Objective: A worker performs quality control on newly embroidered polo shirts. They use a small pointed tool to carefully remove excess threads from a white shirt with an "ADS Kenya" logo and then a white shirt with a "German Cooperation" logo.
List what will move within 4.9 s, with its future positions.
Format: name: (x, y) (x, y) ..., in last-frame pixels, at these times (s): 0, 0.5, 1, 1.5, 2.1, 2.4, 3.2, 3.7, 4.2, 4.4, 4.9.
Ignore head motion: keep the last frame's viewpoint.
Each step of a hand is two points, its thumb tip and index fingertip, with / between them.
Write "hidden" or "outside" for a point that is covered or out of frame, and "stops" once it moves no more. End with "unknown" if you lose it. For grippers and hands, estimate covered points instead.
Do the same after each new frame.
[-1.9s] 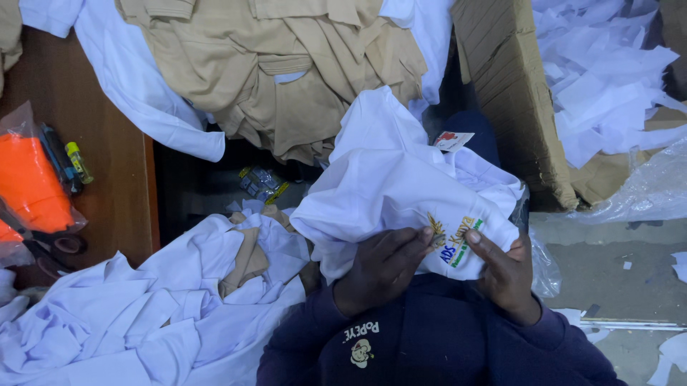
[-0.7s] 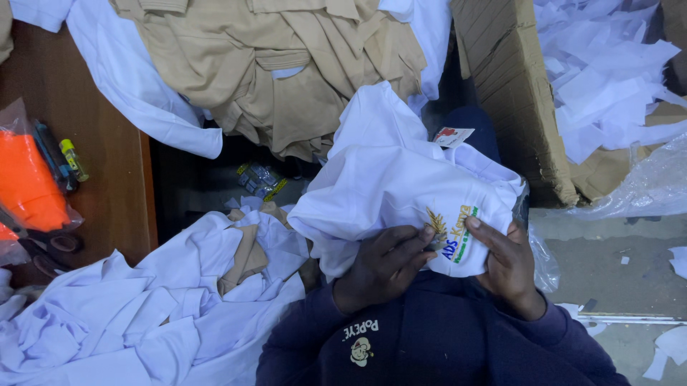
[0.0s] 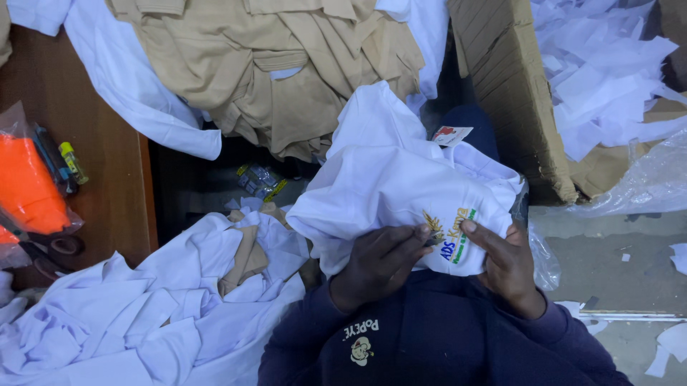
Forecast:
right hand: (463, 222)/(457, 214) (467, 214)/(457, 204) (476, 204)/(459, 194) (483, 211)/(473, 208) (470, 210)/(457, 203) (471, 212)/(455, 202) (477, 214)/(459, 198) (480, 216)/(465, 202) (470, 219)/(452, 202) (469, 219)/(452, 204) (475, 219)/(459, 201)

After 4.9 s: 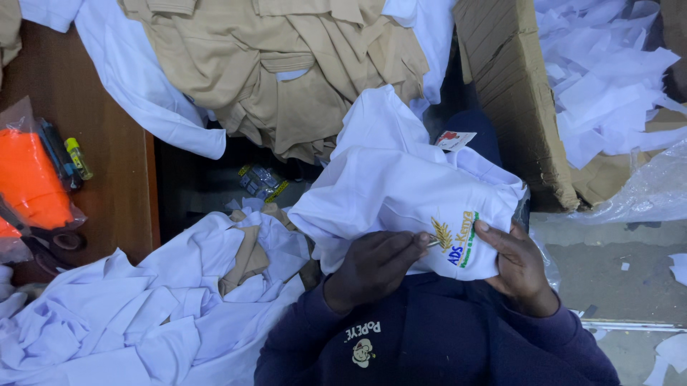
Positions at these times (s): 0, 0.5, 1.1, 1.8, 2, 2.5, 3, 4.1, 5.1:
small pointed metal tool: (432, 243) (424, 240) (424, 243) (427, 238) (420, 246) (424, 246) (418, 242) (418, 238) (420, 231)
left hand: (420, 253)/(431, 241) (418, 254)/(424, 234) (420, 254)/(425, 236) (412, 251)/(425, 241) (416, 254)/(420, 237) (422, 253)/(428, 237) (417, 251)/(418, 233) (418, 249)/(418, 228) (419, 245)/(421, 226)
right hand: (476, 224)/(461, 205) (474, 221)/(451, 202) (473, 223)/(450, 206) (473, 223)/(448, 209) (471, 224)/(446, 210) (468, 227)/(444, 211) (470, 225)/(446, 208) (465, 245)/(437, 209) (471, 237)/(441, 211)

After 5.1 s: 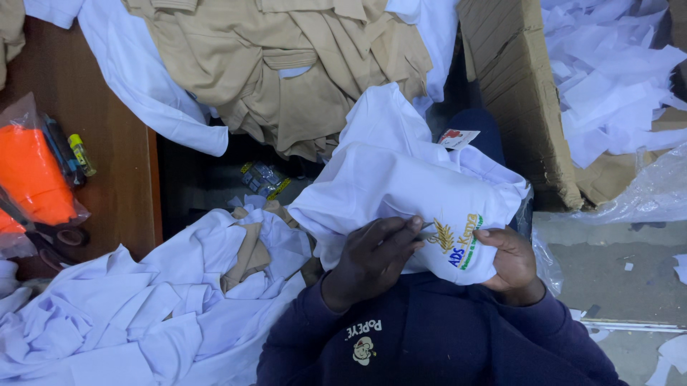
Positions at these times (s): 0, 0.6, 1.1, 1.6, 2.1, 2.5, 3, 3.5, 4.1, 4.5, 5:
small pointed metal tool: (424, 227) (425, 225) (425, 225) (424, 224) (456, 351) (458, 267) (451, 254) (444, 243) (449, 247) (437, 249) (441, 241)
left hand: (422, 242)/(425, 223) (418, 233)/(427, 224) (420, 234)/(423, 217) (420, 230)/(424, 220) (444, 342)/(485, 358) (449, 278)/(482, 256) (387, 197)/(389, 165) (441, 252)/(449, 217) (440, 249)/(453, 233) (445, 260)/(446, 222) (437, 238)/(438, 236)
right hand: (475, 234)/(445, 209) (474, 233)/(447, 207) (472, 238)/(446, 209) (471, 237)/(453, 209) (486, 208)/(469, 196) (474, 241)/(481, 208) (482, 198)/(457, 207) (458, 203)/(470, 183) (456, 208)/(463, 190) (456, 210)/(459, 195) (459, 203)/(465, 196)

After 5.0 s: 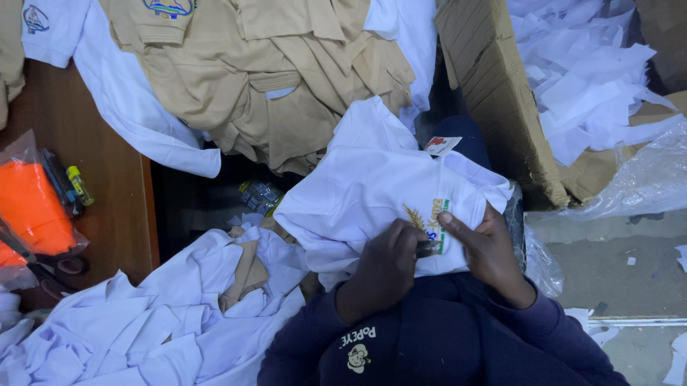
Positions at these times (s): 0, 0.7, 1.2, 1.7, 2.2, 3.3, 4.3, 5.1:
small pointed metal tool: (425, 248) (424, 248) (426, 251) (419, 244) (425, 253) (422, 257) (422, 255) (424, 262)
left hand: (421, 245)/(423, 243) (419, 256)/(420, 235) (421, 257)/(422, 235) (416, 254)/(414, 231) (424, 257)/(427, 239) (413, 258)/(417, 244) (411, 260)/(424, 246) (416, 268)/(421, 245)
right hand: (440, 209)/(446, 203) (445, 219)/(443, 198) (446, 210)/(448, 191) (447, 216)/(455, 196) (452, 217)/(464, 195) (453, 217)/(447, 197) (447, 215)/(441, 204) (449, 220)/(445, 199)

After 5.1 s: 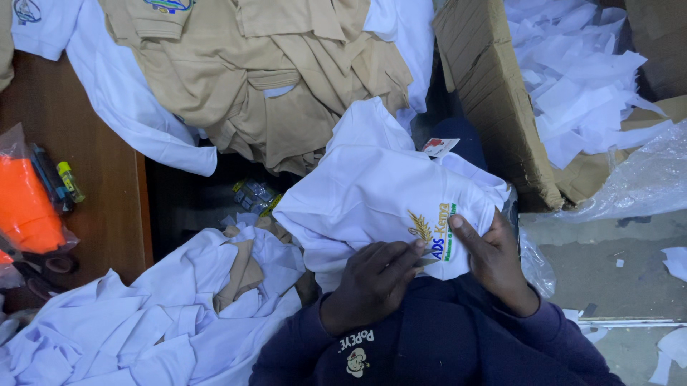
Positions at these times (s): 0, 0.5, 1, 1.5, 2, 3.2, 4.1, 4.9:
white polo shirt with ADS Kenya logo: (386, 194) (388, 194) (388, 196) (388, 194) (387, 195) (388, 193) (392, 210) (395, 209)
small pointed metal tool: (426, 261) (427, 263) (428, 263) (424, 258) (423, 256) (428, 254) (436, 276) (437, 300)
left hand: (417, 267)/(423, 244) (419, 271)/(426, 246) (419, 269)/(425, 246) (416, 262)/(423, 245) (415, 261)/(423, 245) (410, 259)/(430, 248) (417, 283)/(437, 268) (435, 308)/(437, 294)
right hand: (451, 219)/(446, 199) (451, 221)/(448, 201) (448, 223)/(447, 200) (446, 222)/(449, 204) (449, 229)/(444, 205) (444, 230)/(443, 209) (449, 239)/(451, 247) (458, 254)/(457, 264)

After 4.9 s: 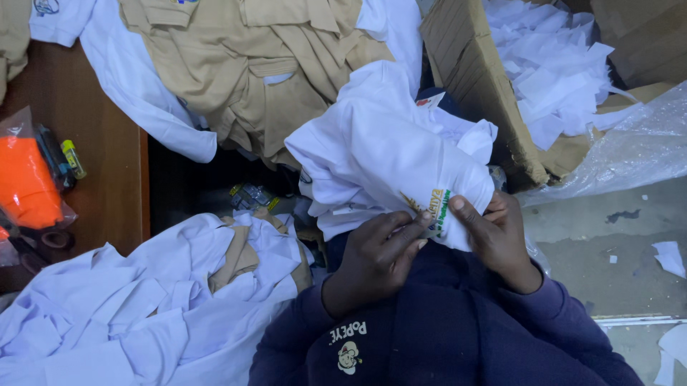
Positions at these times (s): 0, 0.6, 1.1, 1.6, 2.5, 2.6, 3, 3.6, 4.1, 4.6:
white polo shirt with ADS Kenya logo: (386, 159) (388, 149) (382, 146) (386, 136) (387, 140) (388, 140) (388, 136) (387, 136) (388, 134) (388, 130)
small pointed metal tool: (428, 232) (430, 221) (430, 184) (430, 177) (428, 177) (427, 175) (424, 168) (420, 157) (431, 156) (433, 156)
left hand: (426, 239)/(428, 226) (427, 226)/(432, 207) (421, 192)/(426, 173) (408, 186)/(430, 168) (421, 183)/(429, 165) (438, 219)/(437, 174) (375, 126)/(370, 94) (432, 168)/(422, 125) (426, 165)/(432, 139) (426, 164)/(435, 141)
right hand: (446, 195)/(446, 209) (446, 187)/(444, 195) (444, 174)/(437, 168) (446, 167)/(439, 162) (452, 165)/(446, 154) (446, 169)/(445, 153) (464, 154)/(442, 162) (447, 163)/(445, 143) stops

